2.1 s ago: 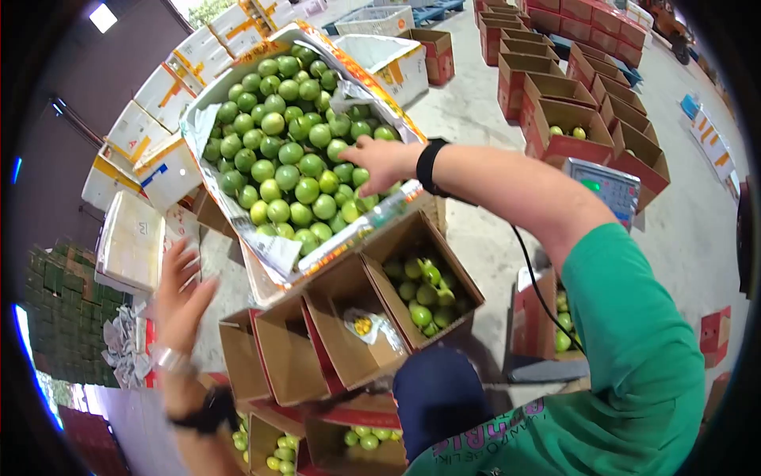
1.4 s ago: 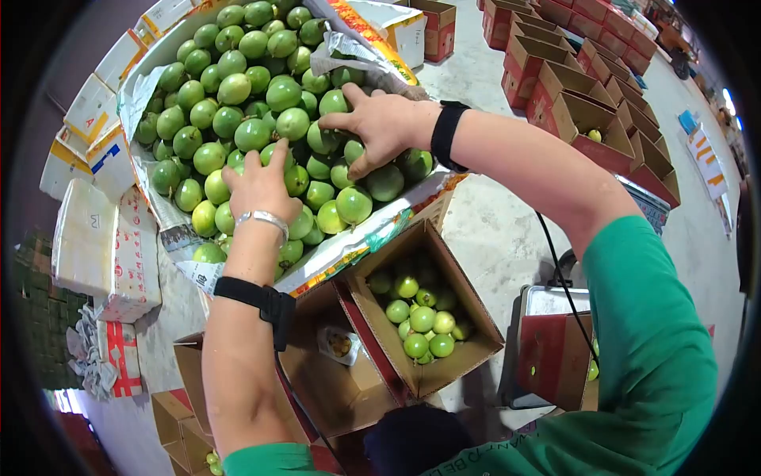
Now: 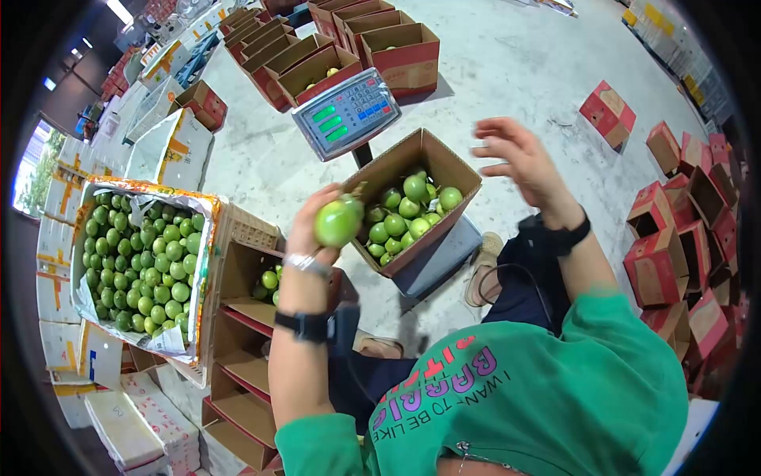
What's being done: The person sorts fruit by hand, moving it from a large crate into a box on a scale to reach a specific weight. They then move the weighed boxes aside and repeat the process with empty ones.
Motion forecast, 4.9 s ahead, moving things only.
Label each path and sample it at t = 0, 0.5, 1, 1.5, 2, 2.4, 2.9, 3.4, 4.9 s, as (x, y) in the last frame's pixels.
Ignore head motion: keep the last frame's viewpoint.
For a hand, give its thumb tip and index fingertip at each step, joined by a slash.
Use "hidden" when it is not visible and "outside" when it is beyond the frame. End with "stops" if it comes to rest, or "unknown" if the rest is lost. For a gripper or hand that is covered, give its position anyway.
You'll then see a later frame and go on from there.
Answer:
red cardboard fruit box: (407, 205) (407, 205) (407, 205) (407, 205) (407, 205) (407, 205) (407, 205) (428, 203) (406, 86)
handful of green passion fruit: (338, 221) (387, 286) hidden hidden hidden hidden hidden hidden hidden
green passion fruit: hidden hidden hidden (172, 251) (177, 152) hidden hidden hidden hidden
left hand: (330, 193)/(338, 186) (331, 263)/(383, 247) (191, 278)/(169, 271) (186, 309)/(163, 303) (181, 311)/(165, 306) (181, 337)/(173, 329) (192, 326)/(176, 312) (233, 332)/(218, 321) (589, 319)/(589, 304)
right hand: (486, 142)/(476, 128) (396, 308)/(383, 266) (278, 199)/(246, 176) (174, 268)/(169, 259) (174, 201)/(173, 158) (445, 198)/(442, 160) (422, 234)/(415, 213) (445, 189)/(448, 175) (675, 325)/(682, 331)

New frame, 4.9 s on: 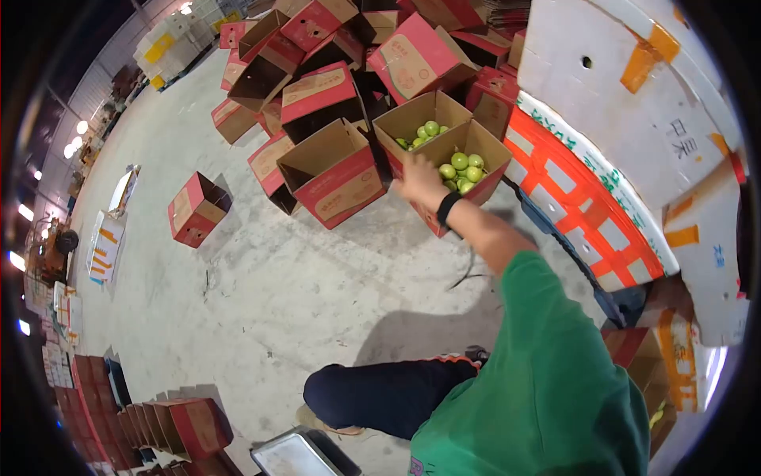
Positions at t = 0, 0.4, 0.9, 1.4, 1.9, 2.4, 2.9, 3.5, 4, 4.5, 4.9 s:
red cardboard fruit box: (464, 176) (464, 176) (453, 200) (351, 283) (276, 334) (273, 339) (324, 374) outside outside stops
red cardboard fruit box: (419, 131) (419, 131) (382, 185) (271, 292) (219, 366) (226, 386) stops
left hand: (334, 435)/(320, 430) (327, 436)/(315, 433) (317, 459)/(307, 456) outside outside outside outside outside outside outside unknown
right hand: (392, 184)/(404, 160) (391, 158)/(398, 155) (386, 216)/(385, 211) (285, 342)/(284, 336) (254, 405)/(251, 402) (281, 337)/(271, 339) (298, 387)/(291, 378) outside outside (219, 396)/(210, 397) (258, 380)/(256, 376)

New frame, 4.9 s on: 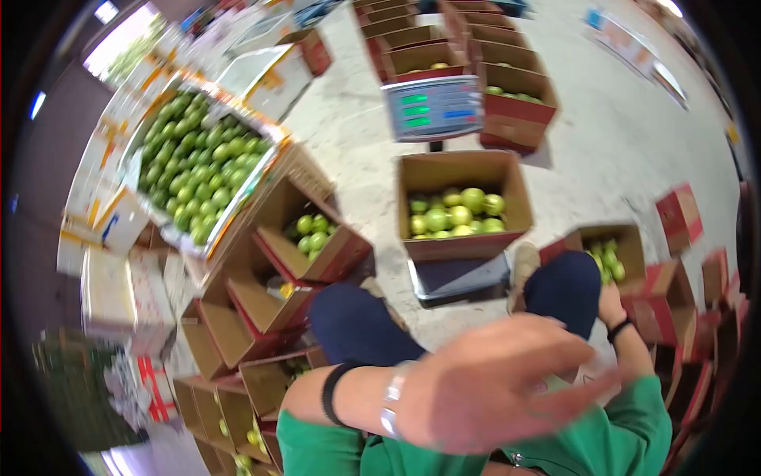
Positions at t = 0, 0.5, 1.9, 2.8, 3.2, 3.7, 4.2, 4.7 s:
red cardboard fruit box: (461, 205) (461, 205) (461, 205) (461, 205) (454, 209) (539, 227) (528, 146) (525, 81)
green passion fruit: hidden hidden (336, 233) (616, 190) (433, 180) hidden hidden hidden
left hand: (550, 402)/(585, 373) (222, 216)/(211, 190) (295, 205)/(320, 193) (373, 232)/(367, 217) (382, 222)/(378, 206) (380, 194)/(376, 184) (370, 209)/(359, 200) (325, 374)/(313, 363)
right hand: (595, 296)/(597, 292) (394, 76)/(381, 59) (411, 232)/(414, 181) (576, 195)/(620, 148) (470, 254)/(469, 241) (563, 170)/(569, 166) (536, 141)/(538, 141) (636, 119)/(633, 108)

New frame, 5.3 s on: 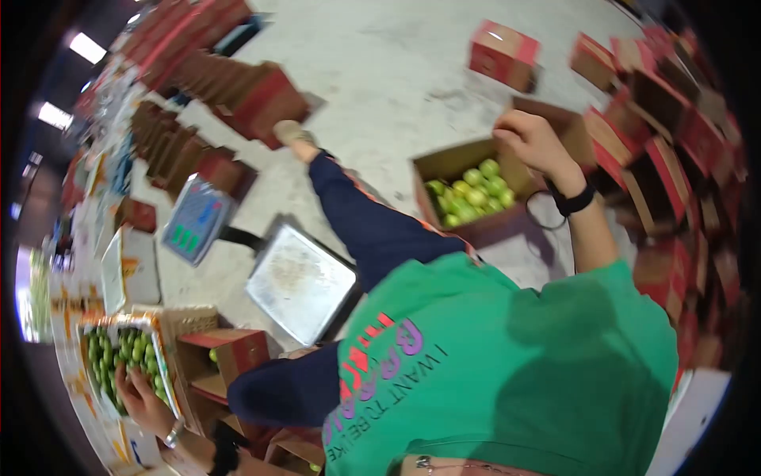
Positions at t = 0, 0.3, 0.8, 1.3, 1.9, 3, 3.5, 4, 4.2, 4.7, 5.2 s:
red cardboard fruit box: (473, 190) (473, 190) (415, 138) (198, 159) (267, 283) stops
handful of green passion fruit: hidden hidden hidden hidden hidden hidden (129, 352) (90, 307) (156, 293) (292, 62) (154, 207)
left hand: (135, 377)/(126, 368) (189, 279)/(179, 265) (214, 364)/(208, 362) (226, 319)/(217, 313) (256, 364)/(249, 376) (166, 399)/(160, 402) (186, 391)/(179, 391) (156, 396)/(149, 390) (154, 374)/(145, 365) (206, 398)/(198, 396) (205, 396)/(199, 394)
right hand: (499, 134)/(501, 130) (501, 233)/(506, 208) (394, 114)/(399, 100) (195, 177)/(181, 166) (208, 280)/(201, 281) (119, 336)/(112, 334) (139, 352)/(123, 354) (103, 312)/(81, 292) (170, 301)/(145, 286) (294, 77)/(286, 49) (170, 259)/(143, 179)

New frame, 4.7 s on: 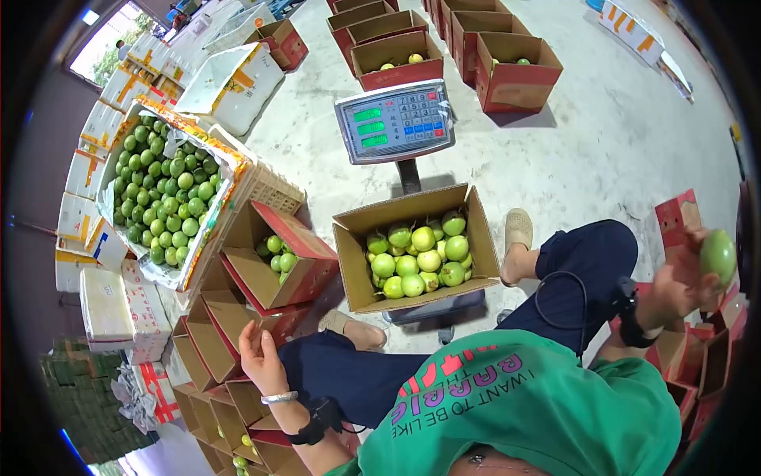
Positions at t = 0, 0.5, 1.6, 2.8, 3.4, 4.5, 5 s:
red cardboard fruit box: (415, 250) (415, 250) (415, 250) (415, 250) (412, 255) (533, 114) (533, 114)
empty red cardboard box: hidden hidden hidden (659, 320) (659, 320) (659, 320) (654, 305)
handful of green passion fruit: (717, 258) (648, 262) hidden hidden hidden hidden hidden
left hand: (267, 333)/(255, 321) (267, 329)/(257, 319) (280, 304)/(272, 295) (235, 351)/(240, 346) (304, 287)/(287, 265) unknown
right hand: (713, 279)/(717, 231) (607, 349)/(685, 235) (419, 274)/(407, 264) (444, 302)/(438, 280) (436, 300)/(434, 289) unknown

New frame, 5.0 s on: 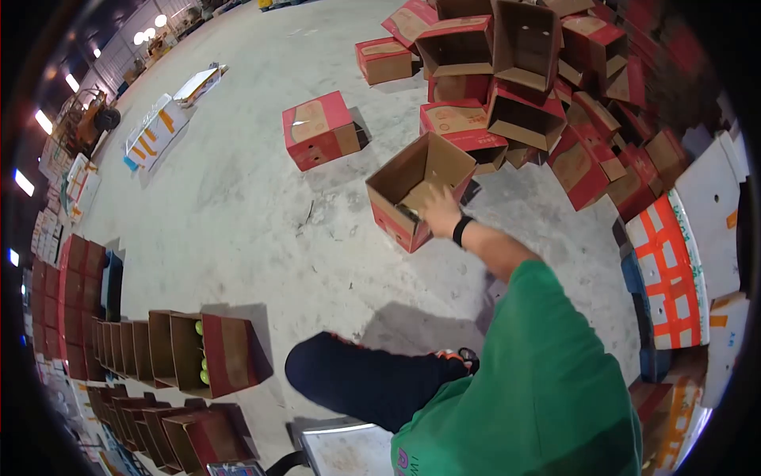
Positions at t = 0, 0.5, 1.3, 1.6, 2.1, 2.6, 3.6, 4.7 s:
empty red cardboard box: (387, 230) (360, 267) hidden outside outside outside outside outside
red cardboard fruit box: hidden hidden outside outside outside outside (599, 465) (599, 465)
red cardboard fruit box: hidden hidden outside outside outside (608, 462) (646, 396) hidden

